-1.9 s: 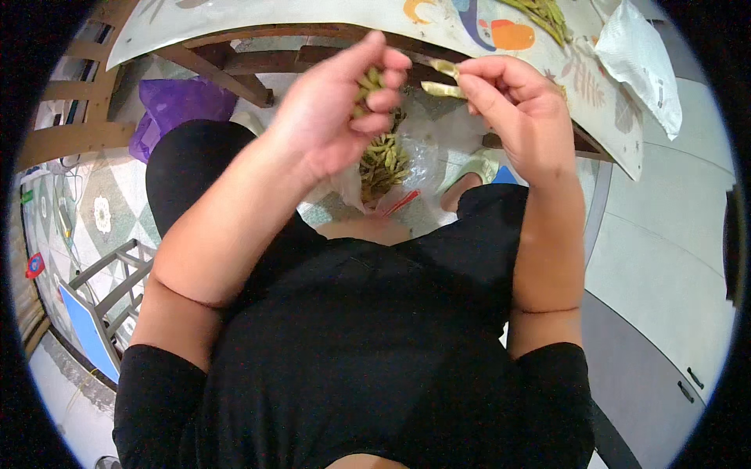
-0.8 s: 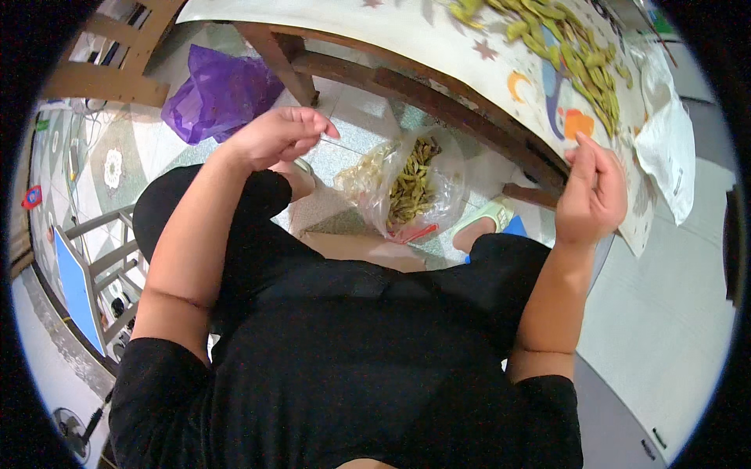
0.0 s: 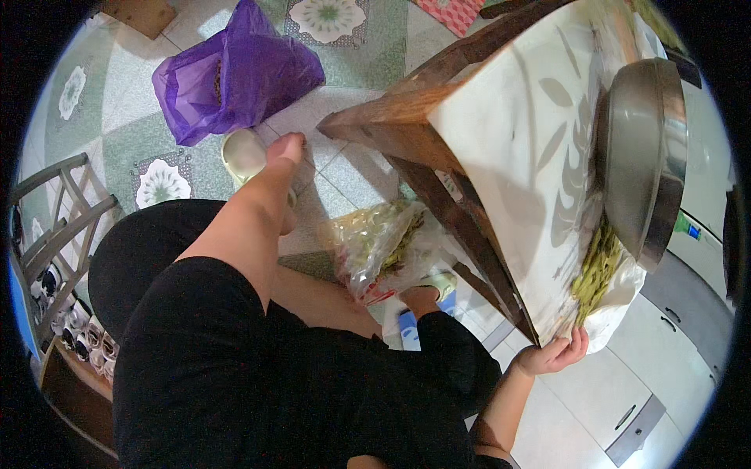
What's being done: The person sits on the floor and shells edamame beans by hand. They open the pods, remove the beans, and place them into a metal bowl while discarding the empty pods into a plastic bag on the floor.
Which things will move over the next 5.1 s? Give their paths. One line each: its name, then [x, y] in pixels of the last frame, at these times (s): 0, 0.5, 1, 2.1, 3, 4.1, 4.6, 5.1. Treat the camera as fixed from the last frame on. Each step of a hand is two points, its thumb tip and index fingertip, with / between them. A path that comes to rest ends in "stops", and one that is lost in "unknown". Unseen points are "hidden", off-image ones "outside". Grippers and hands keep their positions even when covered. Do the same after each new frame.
left hand: [301, 143]/[299, 143] [288, 139]/[294, 140] [240, 20]/[268, 9] [663, 232]/[662, 212] [611, 230]/[615, 215] [448, 331]/[450, 323] [448, 336]/[451, 326] [448, 335]/[447, 331]
right hand: [566, 338]/[575, 324] [560, 316]/[577, 305] [547, 315]/[563, 311] [555, 367]/[564, 369] [537, 363]/[542, 363] [455, 342]/[445, 338] [452, 346]/[441, 342] [449, 344]/[439, 341]

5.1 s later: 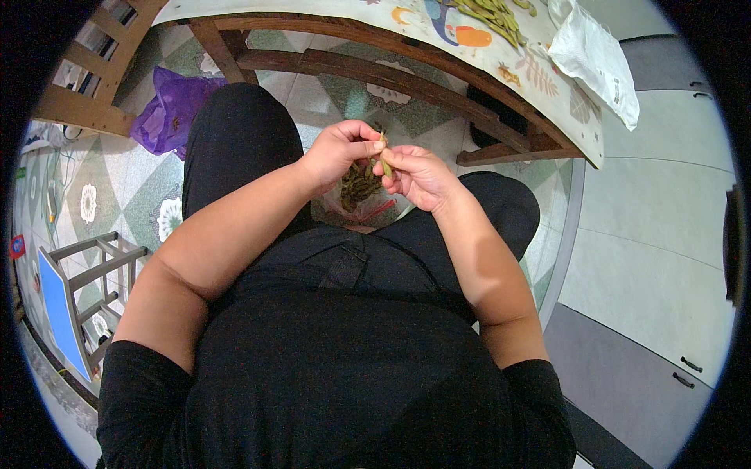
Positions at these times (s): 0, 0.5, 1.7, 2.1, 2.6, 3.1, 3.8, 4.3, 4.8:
green edamame pod: [384, 158] [380, 132] hidden hidden hidden hidden hidden hidden [379, 150]
clear plastic bag of empty pods: [361, 191] [361, 191] [355, 159] [354, 162] [358, 164] [332, 177] [349, 164] [352, 185] [352, 185]
left hand: [380, 142]/[379, 142] [366, 109]/[369, 114] [317, 155]/[304, 153] [289, 124]/[284, 122] [282, 169]/[281, 157] [264, 198]/[261, 191] [291, 210]/[289, 203] [345, 123]/[364, 123] [380, 136]/[387, 127]
right hand: [389, 150]/[380, 157] [395, 130]/[385, 138] [395, 163]/[410, 161] [425, 152]/[431, 155] [421, 187]/[429, 184] [381, 218]/[386, 223] [411, 199]/[411, 184] [353, 163]/[349, 160] [383, 156]/[373, 155]

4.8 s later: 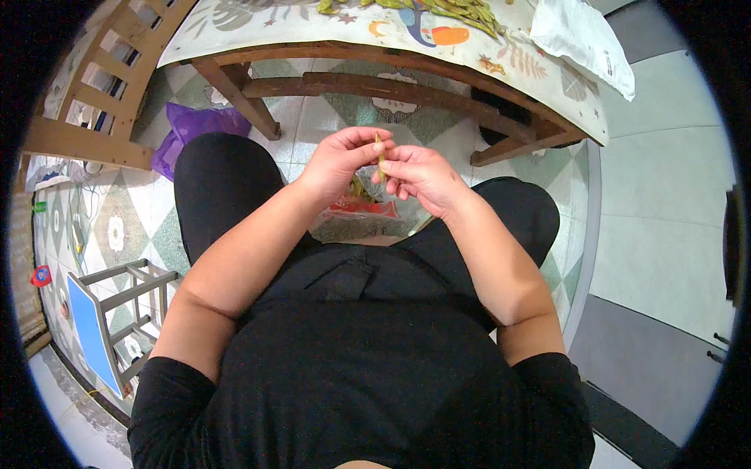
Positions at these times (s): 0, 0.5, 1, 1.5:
green edamame pod: [380, 158] [378, 162] [381, 150] [377, 142]
left hand: [379, 144]/[385, 136] [374, 149]/[376, 148] [371, 130]/[380, 136] [373, 138]/[387, 132]
right hand: [385, 163]/[376, 164] [379, 160]/[371, 167] [385, 142]/[377, 153] [383, 144]/[384, 144]

